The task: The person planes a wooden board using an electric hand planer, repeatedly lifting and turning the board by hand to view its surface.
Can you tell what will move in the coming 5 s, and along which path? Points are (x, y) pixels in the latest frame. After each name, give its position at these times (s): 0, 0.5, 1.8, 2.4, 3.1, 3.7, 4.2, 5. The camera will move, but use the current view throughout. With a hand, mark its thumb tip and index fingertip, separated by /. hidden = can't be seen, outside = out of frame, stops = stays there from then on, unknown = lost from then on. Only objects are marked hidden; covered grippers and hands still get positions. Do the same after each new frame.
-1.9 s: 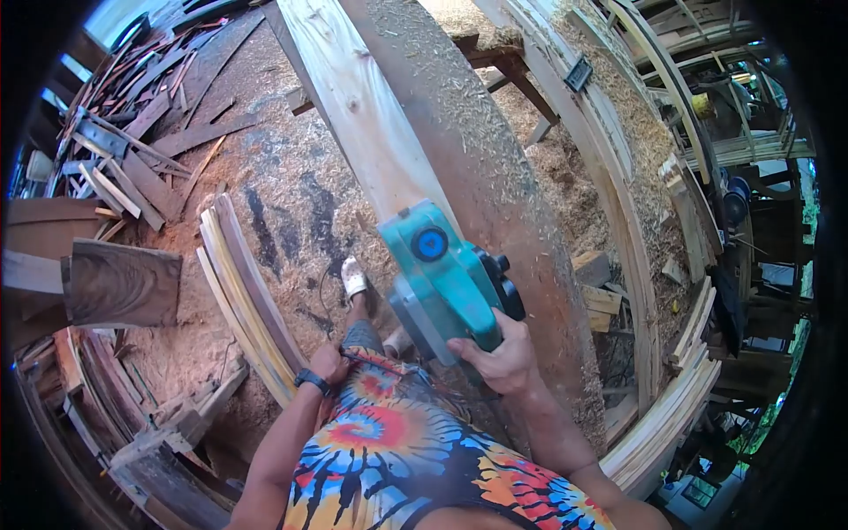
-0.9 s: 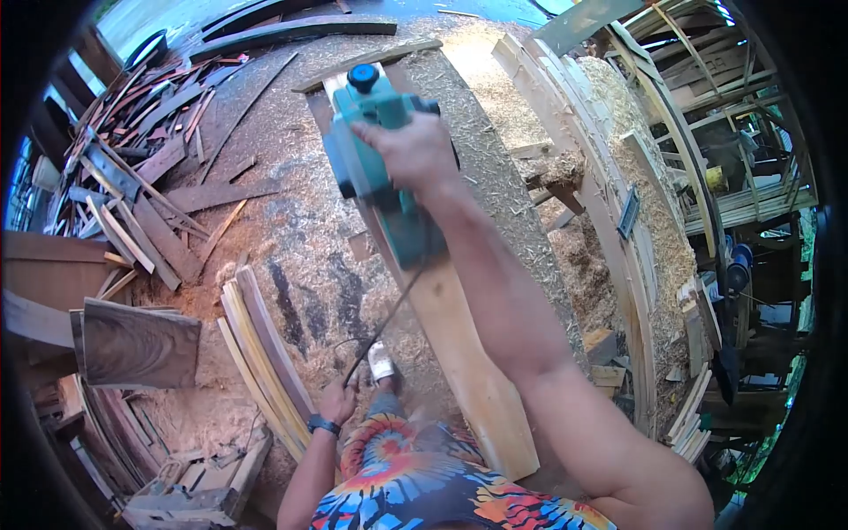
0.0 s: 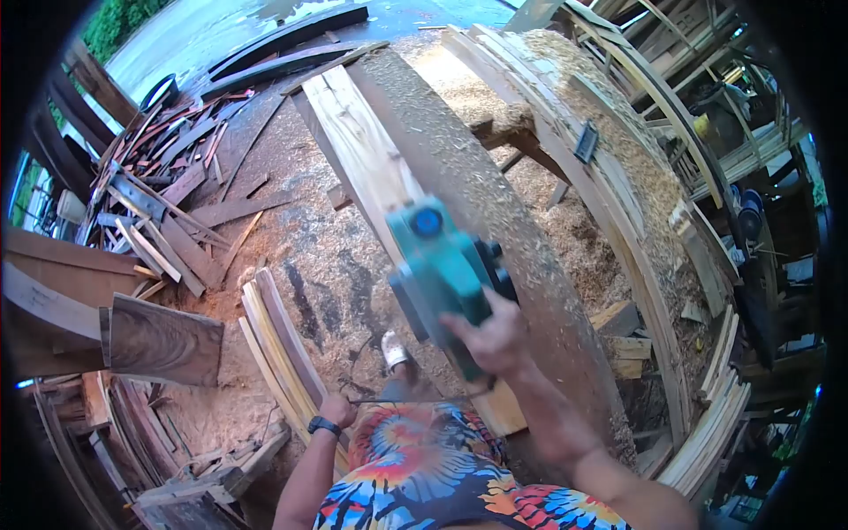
teal electric hand planer: (447, 278) (580, 454) (543, 417) (599, 436) (606, 444) stops
pale wooden board: (394, 212) (394, 212) (394, 212) (426, 268) (353, 191) (340, 185) (336, 190) (347, 188)
black power cord: (404, 400) hidden (467, 450) hidden hidden hidden hidden hidden
left hand: (356, 403)/(347, 403) (428, 443)/(415, 438) (437, 454)/(430, 444) (496, 417)/(491, 428) outside outside stops
right hand: (444, 317)/(458, 296) (596, 492)/(587, 479) (552, 447)/(551, 427) (619, 450)/(605, 443) (620, 452)/(610, 445) stops

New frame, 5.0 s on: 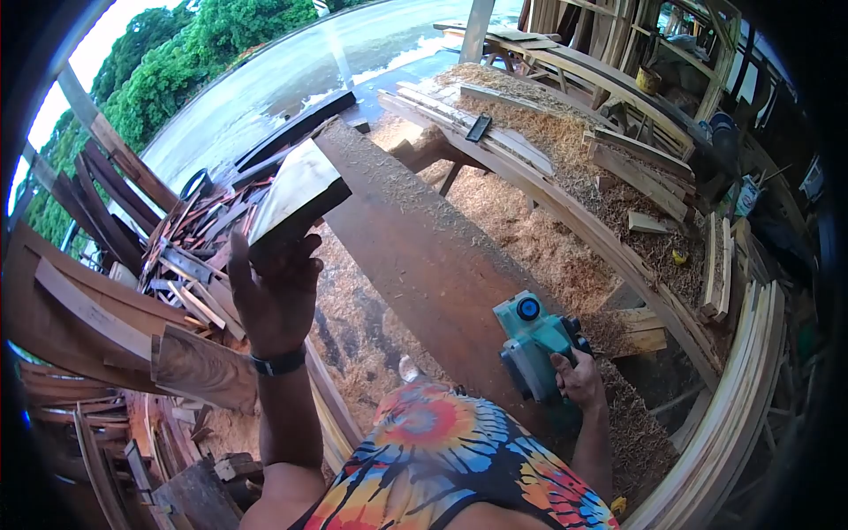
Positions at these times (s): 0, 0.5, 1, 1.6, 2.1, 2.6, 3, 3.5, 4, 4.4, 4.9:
teal electric hand planer: (539, 348) (537, 349) (534, 352) (533, 357) (536, 355) (527, 354) (462, 311) (349, 200) (314, 170) (325, 188) (331, 182)
pale wooden board: (298, 193) (304, 188) (313, 180) (313, 174) (323, 257) (391, 246) stops
black power cord: hidden hidden hidden hidden hidden hidden hidden (377, 311) (384, 299) (369, 299) (350, 280)
left hand: (232, 237)/(279, 223) (224, 233)/(283, 210) (210, 238)/(274, 230) (211, 230)/(264, 211) (390, 351)/(395, 339) (443, 367)/(441, 363) (447, 403)/(455, 392) (351, 290)/(348, 293) (351, 274)/(354, 276) (339, 274)/(345, 274) (312, 233)/(321, 251)
right hand: (554, 354)/(556, 367) (553, 353)/(555, 365) (554, 351)/(552, 358) (556, 351)/(553, 358) (565, 353)/(555, 358) (559, 352)/(545, 360) (498, 284)/(483, 295) (360, 181)/(366, 201) (323, 149)/(329, 169) (334, 166)/(340, 187) (340, 156)/(347, 176)

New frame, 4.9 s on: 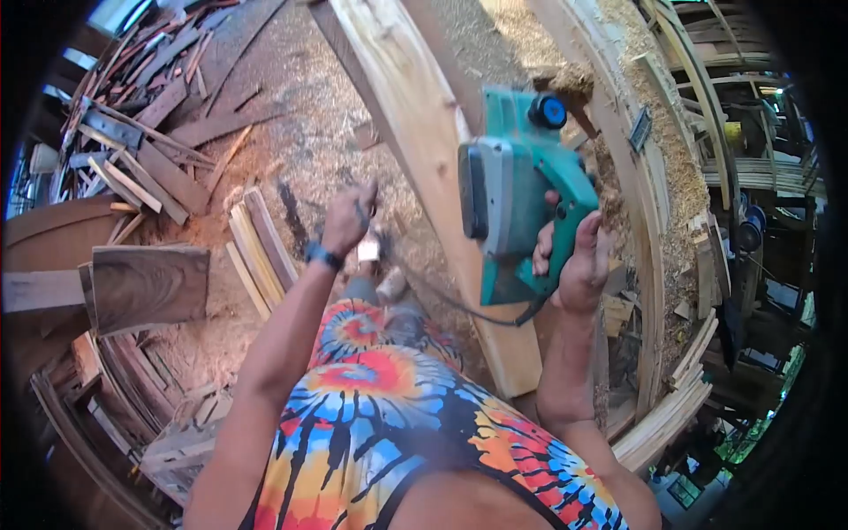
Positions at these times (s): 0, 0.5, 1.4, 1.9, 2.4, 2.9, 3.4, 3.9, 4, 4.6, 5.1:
teal electric hand planer: (523, 199) (496, 132) outside outside (462, 60) (546, 265) (499, 191) (436, 68) (423, 48) outside outside
black power cord: (444, 298) (457, 310) (462, 219) (449, 143) (463, 258) (476, 360) (458, 330) (433, 263) (431, 253) (422, 204) (399, 162)
left hand: (372, 182)/(374, 204) (392, 200)/(406, 235) (409, 171)/(400, 186) (409, 173)/(405, 182) (370, 249)/(365, 245) (398, 295)/(382, 298) (374, 273)/(366, 279) (348, 215)/(340, 225) (344, 208)/(337, 221) (341, 196)/(335, 211) (347, 229)/(341, 235)
right hand: (603, 212)/(550, 197) (544, 143)/(510, 165) outside/(418, 6) outside (506, 65)/(490, 100) (592, 314)/(555, 296) (539, 238)/(520, 247) (462, 86)/(469, 117) (443, 61)/(455, 93) outside outside

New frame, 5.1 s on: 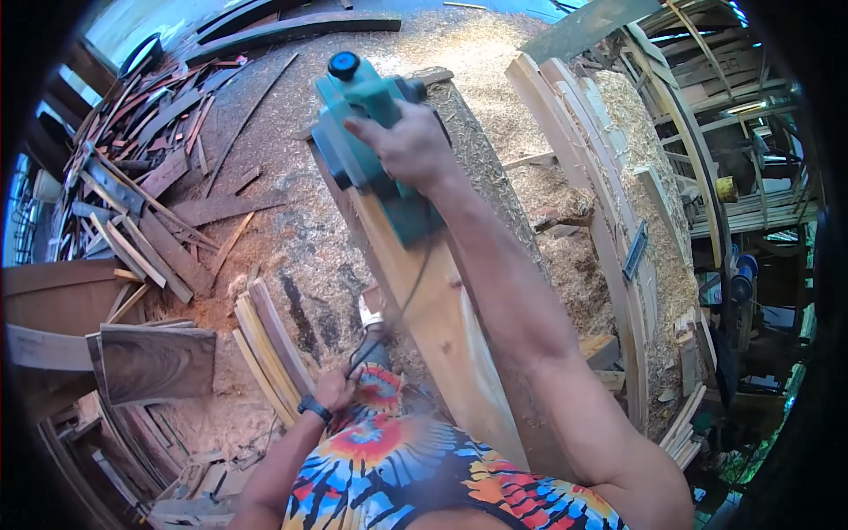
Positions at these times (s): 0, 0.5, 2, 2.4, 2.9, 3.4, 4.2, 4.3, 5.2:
teal electric hand planer: (375, 139) (533, 443) (533, 505) (534, 504) (534, 499) (529, 492) (521, 471) (519, 467) (479, 388)
black power cord: (404, 305) (470, 454) (467, 500) (470, 500) (474, 503) (498, 515) (489, 497) (490, 495) (486, 460)
left hand: (360, 372)/(353, 373) (391, 440)/(385, 430) (424, 493)/(413, 489) (426, 493)/(415, 490) (442, 492)/(431, 485) (469, 486)/(460, 483) (470, 451)/(461, 436) (469, 447)/(457, 426) (467, 423)/(440, 389)
right hand: (347, 125)/(369, 126) (553, 473)/(542, 449) outside/(541, 513) outside/(541, 513) (543, 525)/(540, 506) (537, 513)/(535, 491) (528, 485)/(522, 460) (526, 480)/(520, 455) (484, 381)/(478, 359)

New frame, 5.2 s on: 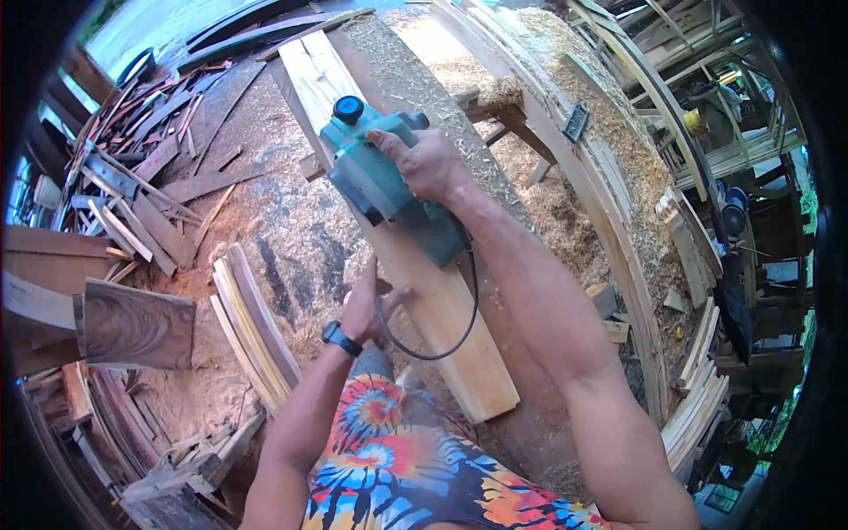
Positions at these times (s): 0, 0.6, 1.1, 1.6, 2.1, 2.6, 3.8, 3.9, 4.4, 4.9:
teal electric hand planer: (384, 175) (349, 95) (331, 57) (314, 31) (342, 85) (523, 217) (533, 435) (522, 441) (507, 438) (497, 423)
pale wooden board: (401, 252) (401, 252) (401, 252) (368, 174) (393, 263) (399, 254) (403, 237) stops
black power cord: (444, 354) (460, 295) (427, 208) (372, 167) (409, 258) (454, 296) (453, 465) (453, 464) (459, 470) (460, 462)
left hand: (408, 290)/(374, 251) (407, 299)/(373, 255) (410, 294)/(386, 260) (410, 295)/(389, 278) (380, 362)/(382, 349) (386, 283)/(393, 285) (423, 457)/(411, 447) (414, 454)/(398, 447) (420, 457)/(402, 453) (423, 451)/(404, 449)
right hand: (372, 135)/(383, 152) (332, 54)/(347, 79) (310, 15)/(331, 41) outside/(316, 8) (355, 63)/(367, 79) (559, 230)/(555, 226) (548, 462)/(546, 443) (534, 472)/(535, 450) (510, 475)/(520, 458) (501, 459)/(514, 442)

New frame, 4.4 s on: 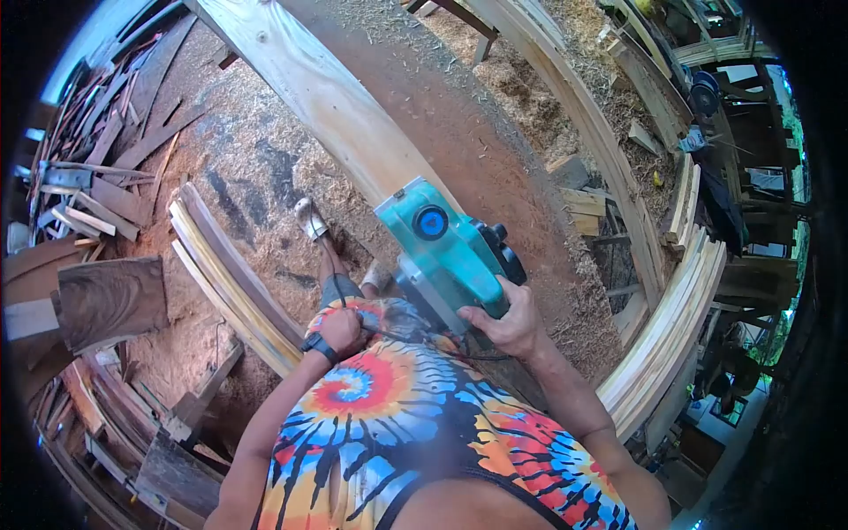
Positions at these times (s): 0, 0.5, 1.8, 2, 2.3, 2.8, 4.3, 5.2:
teal electric hand planer: (448, 258) (425, 230) (259, 41) (242, 20) (224, 3) outside (532, 215) (558, 244)
pale wooden board: (338, 113) (338, 113) (338, 113) (338, 113) (338, 113) (338, 113) (338, 113) (258, 72)
black power cord: (424, 344) (423, 333) (373, 180) (362, 136) (345, 109) (278, 56) (456, 306) hidden
left hand: (374, 331)/(355, 331) (375, 322)/(356, 324) (310, 132)/(295, 128) (307, 114)/(288, 111) (309, 119)/(290, 110) (306, 109)/(289, 107) (350, 236)/(343, 232) (235, 269)/(321, 201)
right hand: (463, 311)/(475, 291) (440, 280)/(458, 262) (242, 37)/(260, 29) (223, 15)/(248, 10) outside outside (546, 221)/(543, 215) (560, 249)/(560, 246)

